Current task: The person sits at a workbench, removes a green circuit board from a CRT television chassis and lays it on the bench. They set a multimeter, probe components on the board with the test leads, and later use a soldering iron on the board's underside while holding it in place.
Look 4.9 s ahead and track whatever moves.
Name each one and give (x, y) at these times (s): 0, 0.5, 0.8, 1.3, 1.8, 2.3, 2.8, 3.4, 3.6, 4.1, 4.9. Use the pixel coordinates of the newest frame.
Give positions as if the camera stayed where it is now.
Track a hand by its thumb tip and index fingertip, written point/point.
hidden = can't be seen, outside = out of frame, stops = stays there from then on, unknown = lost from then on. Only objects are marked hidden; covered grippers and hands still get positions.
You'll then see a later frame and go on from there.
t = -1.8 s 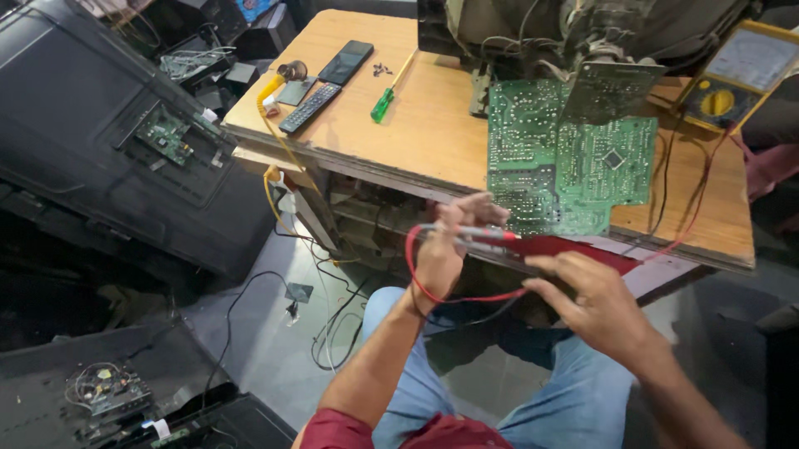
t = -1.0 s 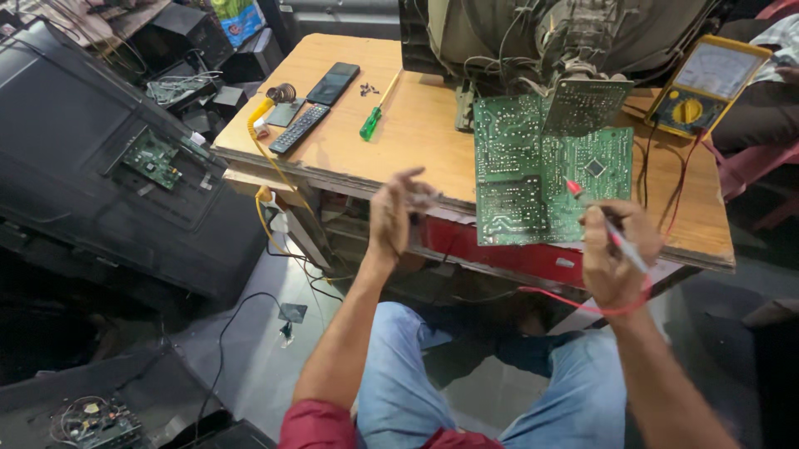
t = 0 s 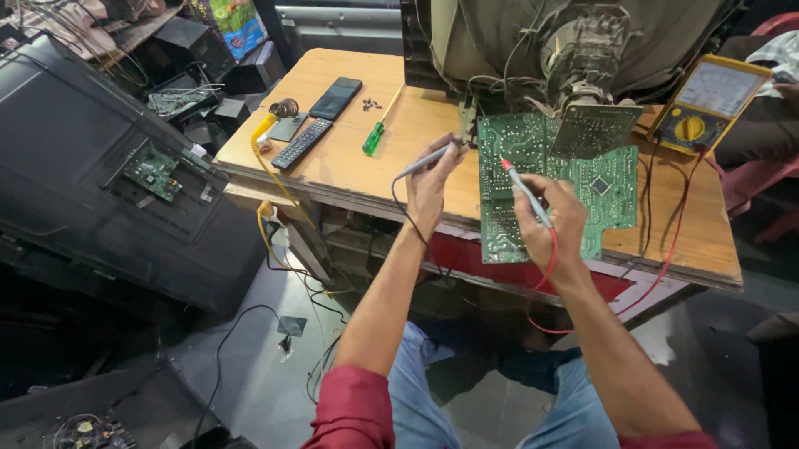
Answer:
grey test probe with red tip: (526, 192) (519, 185) (515, 181) (505, 174) stops
grey test probe with black lead: (429, 158) (434, 141) (433, 142) (433, 140) (433, 138) (431, 141) (431, 141) (430, 138) (429, 137) (433, 129) (435, 126)
left hand: (450, 150)/(451, 137) (463, 135)/(467, 128) (463, 133)/(468, 128) (463, 132)/(468, 127) (463, 132)/(467, 127) (460, 132)/(464, 129) (456, 134)/(461, 131) (458, 134)/(463, 128) (460, 135)/(466, 127) (458, 133)/(467, 127) (464, 130)/(471, 123)
right hand: (518, 191)/(522, 177) (509, 184)/(514, 171) (504, 181)/(509, 169) (494, 179)/(499, 159) stops

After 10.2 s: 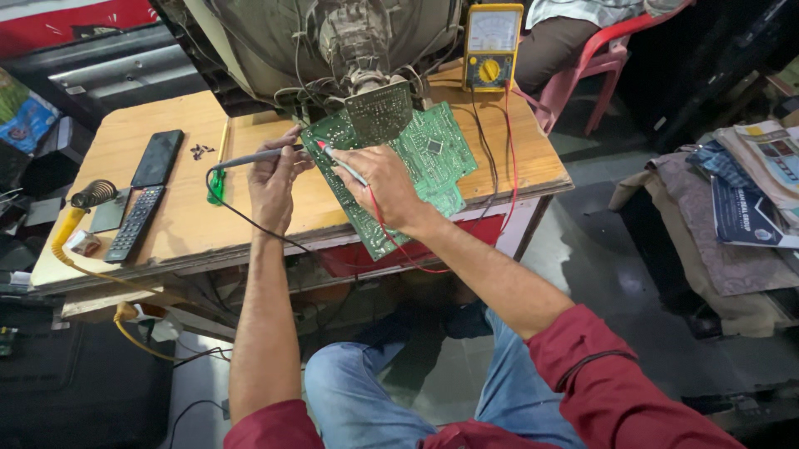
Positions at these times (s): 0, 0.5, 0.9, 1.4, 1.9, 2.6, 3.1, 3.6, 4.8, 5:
grey test probe with red tip: (343, 163) (343, 163) (343, 163) (343, 161) (345, 159) (344, 160) (378, 174) (415, 162) (409, 155) (407, 155)
right hand: (335, 174)/(330, 153) (336, 173)/(330, 153) (336, 173)/(332, 153) (337, 171)/(333, 152) (341, 168)/(335, 150) (341, 169)/(334, 151) (375, 185)/(371, 167) (410, 166)/(410, 153) (401, 157)/(399, 142) (399, 155)/(395, 143)

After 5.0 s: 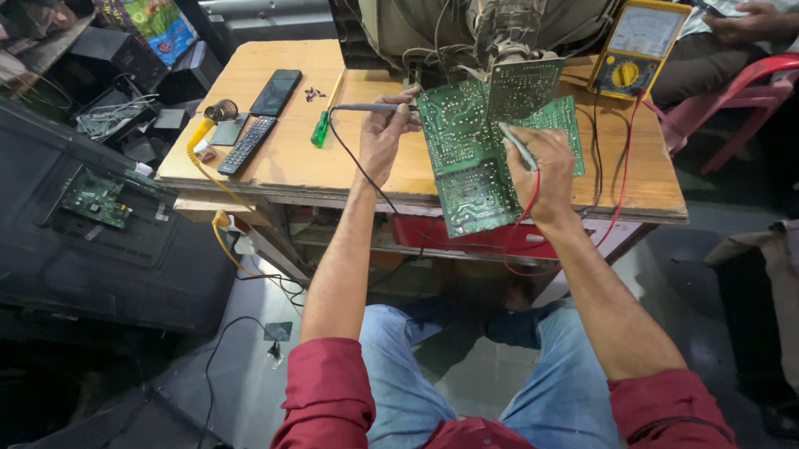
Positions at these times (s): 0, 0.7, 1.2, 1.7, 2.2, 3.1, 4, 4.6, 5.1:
grey test probe with red tip: (517, 145) (515, 144) (517, 142) (514, 144) (510, 137) (480, 159) (469, 167) (461, 173) (466, 169)
right hand: (508, 143)/(508, 130) (506, 142)/(507, 131) (506, 141)/(508, 128) (505, 142)/(506, 128) (506, 143)/(506, 128) (475, 166)/(474, 151) (462, 174)/(460, 157) (455, 180)/(453, 162) (461, 177)/(459, 159)

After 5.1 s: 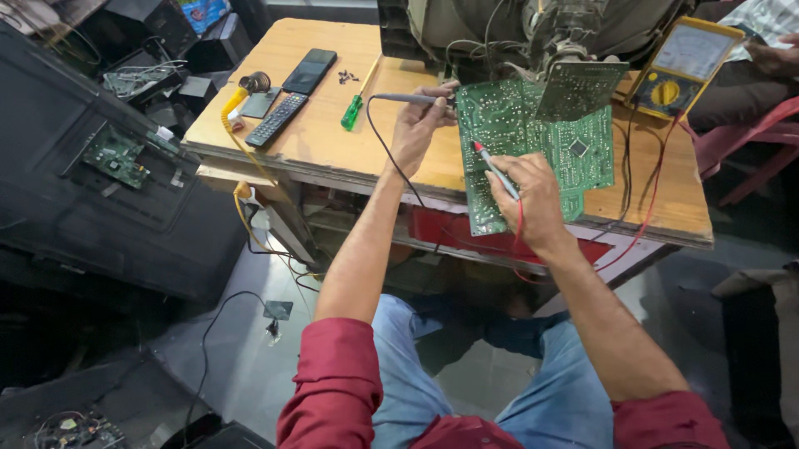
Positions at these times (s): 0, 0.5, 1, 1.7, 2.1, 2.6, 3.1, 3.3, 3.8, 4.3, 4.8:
grey test probe with red tip: (497, 171) (497, 170) (500, 170) (506, 166) (510, 166) (604, 208) (617, 210) (610, 210) (605, 211) stops
grey test probe with black lead: (411, 99) (411, 101) (410, 101) (412, 99) (410, 104) (442, 274) (473, 258) stops
left hand: (442, 98)/(448, 92) (441, 100)/(450, 92) (442, 101)/(449, 94) (447, 99)/(453, 91) (441, 98)/(447, 88) (456, 249)/(447, 233) (485, 229)/(462, 205) stops
right hand: (490, 178)/(491, 160) (491, 179)/(491, 160) (493, 177)/(493, 159) (498, 173)/(498, 157) (505, 170)/(506, 154) (601, 209)/(604, 195) (612, 202)/(614, 185) (605, 203)/(608, 186) (598, 204)/(605, 185) (595, 206)/(606, 186) (587, 208)/(601, 186)

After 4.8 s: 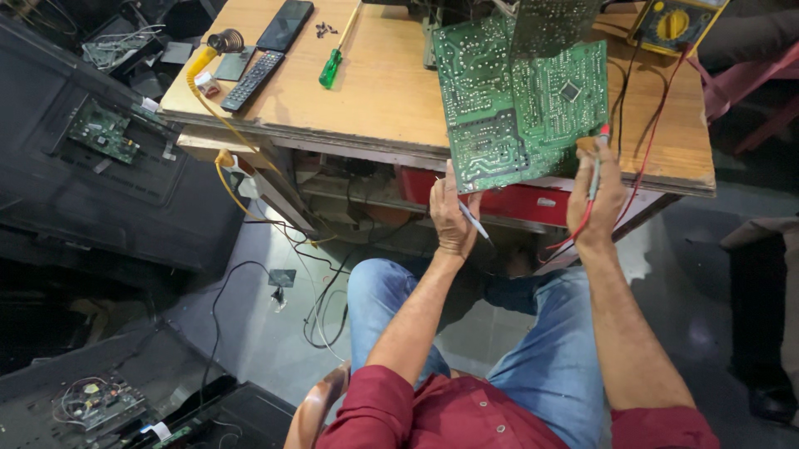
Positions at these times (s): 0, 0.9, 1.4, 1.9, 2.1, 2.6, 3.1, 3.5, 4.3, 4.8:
grey test probe with red tip: (597, 166) (574, 173) (573, 172) (542, 225) (451, 266) (467, 268) (482, 292) (470, 291) (482, 278) (510, 285)
grey test probe with black lead: (469, 216) (468, 217) (467, 216) (414, 246) (428, 260) (439, 267) (456, 290) (447, 288) (460, 269) (490, 278)
black power plug with cord: hidden hidden hidden (231, 177) (231, 177) (231, 177) (236, 182) (239, 182) (324, 290) (450, 322)
left hand: (478, 185)/(447, 159) (473, 188)/(448, 158) (472, 188)/(449, 157) (418, 242)/(414, 233) (429, 274)/(428, 269) (263, 201)/(267, 195) (237, 173)/(229, 161) (240, 187)/(238, 176) (322, 294)/(327, 279) (456, 332)/(461, 326)
right hand: (584, 159)/(599, 135) (518, 183)/(579, 151) (518, 183)/(580, 151) (519, 222)/(530, 202) (444, 278)/(433, 250) (450, 267)/(446, 253) (465, 293)/(462, 283) (453, 293)/(451, 284) (466, 278)/(465, 268) (490, 282)/(492, 272)

